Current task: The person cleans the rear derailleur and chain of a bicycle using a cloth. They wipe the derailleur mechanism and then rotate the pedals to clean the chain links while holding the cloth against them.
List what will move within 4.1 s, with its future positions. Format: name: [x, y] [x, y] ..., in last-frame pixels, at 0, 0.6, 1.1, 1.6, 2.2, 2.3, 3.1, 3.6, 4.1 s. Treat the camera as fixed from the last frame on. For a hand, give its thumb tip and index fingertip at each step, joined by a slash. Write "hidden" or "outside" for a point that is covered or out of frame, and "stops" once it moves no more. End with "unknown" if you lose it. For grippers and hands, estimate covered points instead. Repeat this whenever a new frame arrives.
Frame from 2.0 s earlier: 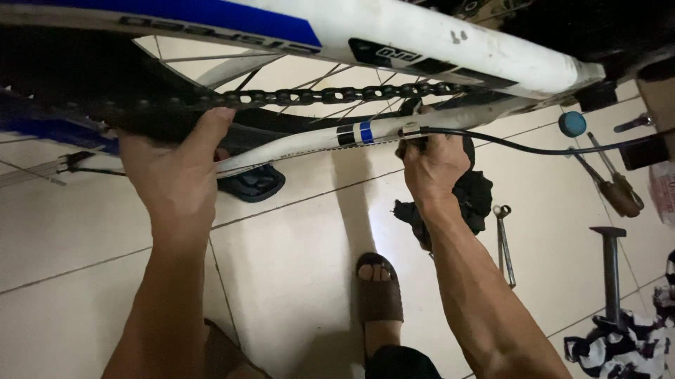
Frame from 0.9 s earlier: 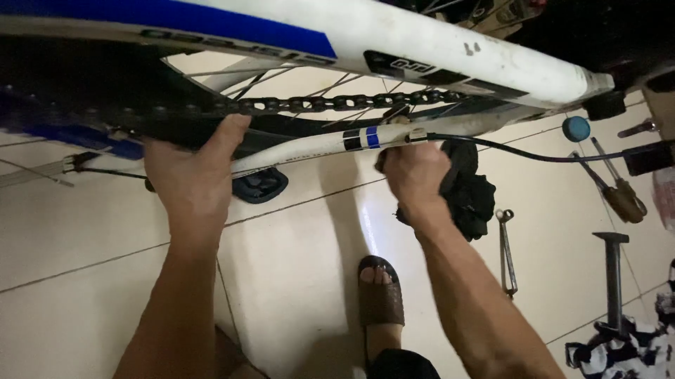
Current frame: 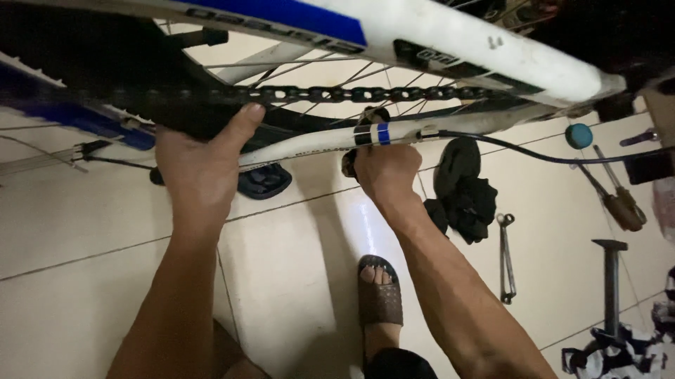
black and white cleaning cloth: [356, 158] [347, 174] [342, 179] [325, 186] [325, 182] [324, 178] [377, 175] [354, 184] [353, 180]
bicycle rear wheel with black tire: [306, 84] [380, 40] [305, 84] [298, 86] [294, 85] [295, 83] [301, 79] [294, 82] [292, 91]
left hand: [257, 108]/[227, 97] [261, 112]/[226, 97] [262, 115]/[239, 108] [264, 112]/[242, 106] [261, 109]/[241, 107] [261, 112]/[240, 110] [251, 110]/[208, 93] [253, 110]/[232, 106] [256, 111]/[228, 100]
right hand: [375, 157]/[377, 163] [355, 167]/[362, 168] [348, 173]/[356, 161] [331, 171]/[343, 180] [330, 169]/[344, 130] [329, 165]/[343, 163] [380, 175]/[391, 150] [359, 171]/[374, 157] [359, 171]/[374, 151]

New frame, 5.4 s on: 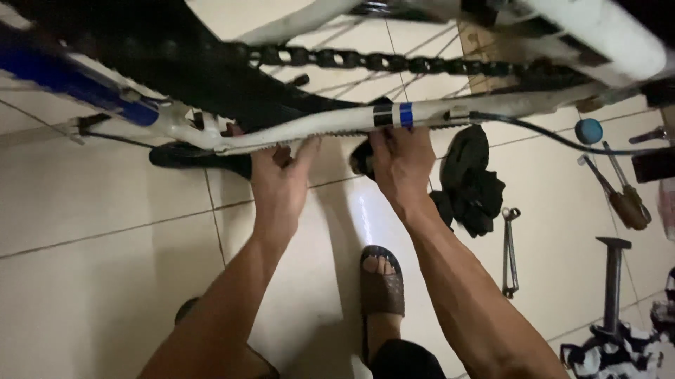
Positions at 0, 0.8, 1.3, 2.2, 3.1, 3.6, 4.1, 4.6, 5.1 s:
black and white cleaning cloth: [364, 158] [353, 163] [365, 163] [392, 158] [350, 159] [397, 156] [396, 158] stops
bicycle rear wheel with black tire: [311, 68] [320, 73] [322, 78] [320, 77] [316, 75] [313, 62] [312, 70] [318, 77] [319, 77]
left hand: [329, 144]/[285, 121] [350, 112]/[339, 113] [358, 115]/[346, 114] [327, 112]/[297, 97] [322, 99]/[283, 101] [303, 91]/[257, 91] [307, 99]/[281, 96] stops
right hand: [382, 128]/[381, 133] [373, 140]/[377, 124] [378, 143]/[379, 124] [410, 128]/[414, 117] [364, 141]/[366, 127] [414, 135]/[417, 126] [418, 133]/[427, 118] [398, 136]/[402, 122] [406, 133]/[409, 125]

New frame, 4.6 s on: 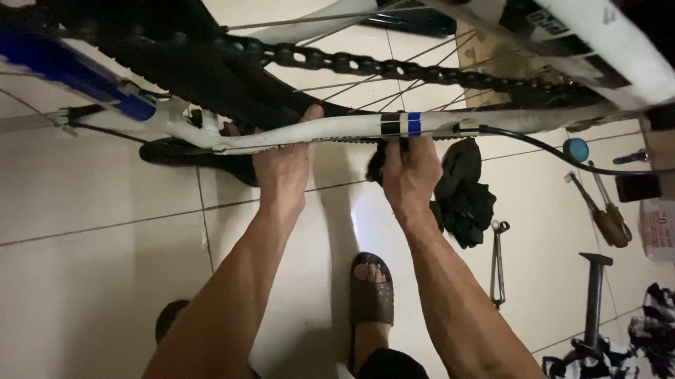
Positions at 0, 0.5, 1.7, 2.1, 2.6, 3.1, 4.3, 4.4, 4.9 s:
black and white cleaning cloth: [381, 161] [384, 162] [392, 165] [380, 166] [383, 167] [370, 170] [356, 167] [341, 174] [355, 166]
bicycle rear wheel with black tire: [316, 76] [318, 76] [316, 76] [318, 78] [318, 77] [316, 78] [319, 75] [316, 74] [358, 63]
left hand: [313, 100]/[274, 98] [310, 98]/[273, 94] [312, 106]/[274, 101] [315, 110]/[288, 99] [300, 98]/[258, 94] [314, 100]/[268, 90] [325, 110]/[296, 107] [321, 110]/[295, 106] [321, 117]/[312, 117]
right hand: [392, 141]/[397, 127] [401, 139]/[404, 130] [402, 142]/[405, 131] [399, 136]/[399, 129] [398, 140]/[403, 132] [387, 132]/[388, 123] [365, 146]/[368, 125] [365, 148]/[370, 130] [367, 161]/[372, 155]

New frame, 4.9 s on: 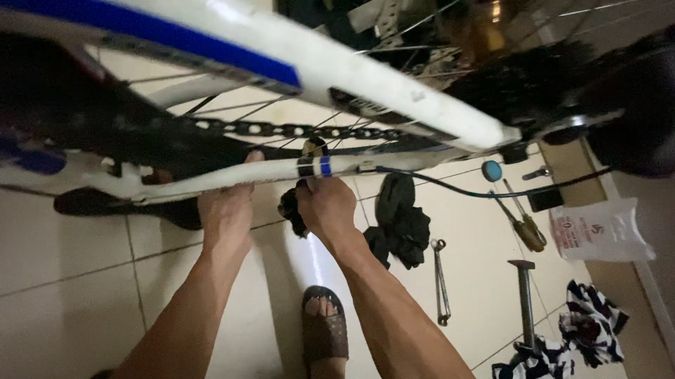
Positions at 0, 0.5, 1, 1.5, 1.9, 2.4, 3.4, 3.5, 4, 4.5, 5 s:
black and white cleaning cloth: [295, 202] [291, 208] [295, 215] [289, 224] [292, 223] [281, 223] [301, 203] [304, 206] [296, 212] [283, 213] [290, 194]
bicycle rear wheel with black tire: [285, 111] [354, 86] [300, 118] [244, 128] [250, 131] [253, 130] [251, 127] [249, 126] [245, 132] [246, 128] [245, 126]
left hand: [253, 160]/[246, 160] [261, 163]/[247, 158] [228, 157]/[207, 148] [238, 152]/[202, 144] [246, 157]/[211, 144] [253, 152]/[233, 152] [240, 156]/[196, 148] [241, 153]/[198, 148] [239, 150]/[190, 140] [241, 151]/[191, 146] [249, 141]/[203, 151]
right hand: [306, 197]/[311, 190] [294, 200]/[300, 203] [298, 206]/[306, 197] [294, 206]/[309, 180] [294, 214]/[314, 180] [284, 208]/[292, 190] [307, 193]/[317, 178] [304, 193]/[312, 185] [294, 209]/[315, 178] [287, 208]/[294, 172] [286, 200]/[290, 182]

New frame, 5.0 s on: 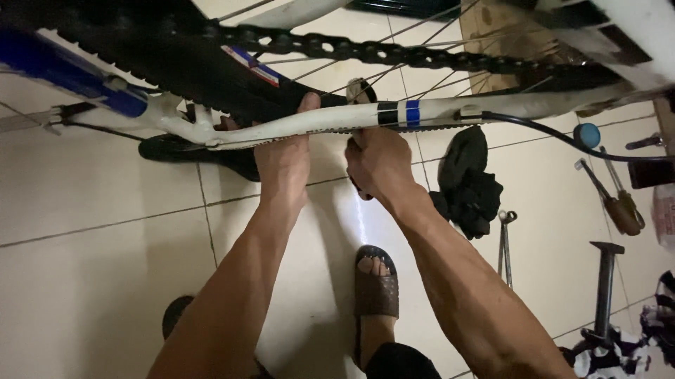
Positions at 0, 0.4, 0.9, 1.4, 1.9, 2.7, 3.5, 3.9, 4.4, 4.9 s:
black and white cleaning cloth: [355, 147] [365, 149] [337, 173] [341, 172] [342, 176] [324, 168] [348, 179] [329, 165] [323, 164] [332, 164]
left hand: [322, 81]/[271, 94] [322, 85]/[273, 91] [320, 97]/[313, 115] [321, 103]/[315, 118] [319, 95]/[305, 108] [316, 87]/[288, 96] [310, 80]/[266, 84] [305, 93]/[260, 88] [313, 96]/[283, 90] [331, 122]/[317, 114]
right hand: [351, 153]/[356, 135] [362, 158]/[369, 138] [338, 173]/[349, 129] [336, 164]/[347, 135] [350, 177]/[363, 130] [325, 161]/[334, 157] [349, 174]/[360, 129] [329, 152]/[332, 137] [322, 161]/[332, 148] [335, 156]/[341, 136]

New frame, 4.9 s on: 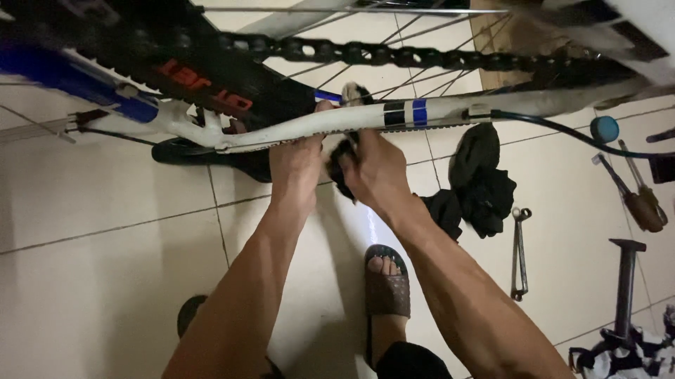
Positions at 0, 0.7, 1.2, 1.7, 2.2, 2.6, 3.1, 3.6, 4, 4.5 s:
black and white cleaning cloth: [341, 163] [314, 160] [332, 172] [335, 168] [356, 169] [349, 176] [335, 174] [347, 169] [335, 156] [328, 166]
left hand: [339, 122]/[325, 114] [304, 97]/[263, 92] [309, 99]/[268, 93] [316, 96]/[279, 92] [312, 95]/[271, 93] [307, 92]/[264, 85] [312, 98]/[270, 90] [314, 95]/[286, 93] [317, 98]/[282, 91] [331, 114]/[319, 103]
right hand: [344, 156]/[349, 135] [318, 157]/[330, 160] [333, 157]/[351, 139] [330, 152]/[340, 156] [356, 152]/[360, 140] [353, 171]/[369, 126] [334, 157]/[342, 153] [349, 160]/[364, 125] [331, 164]/[341, 136] [323, 156]/[335, 153]

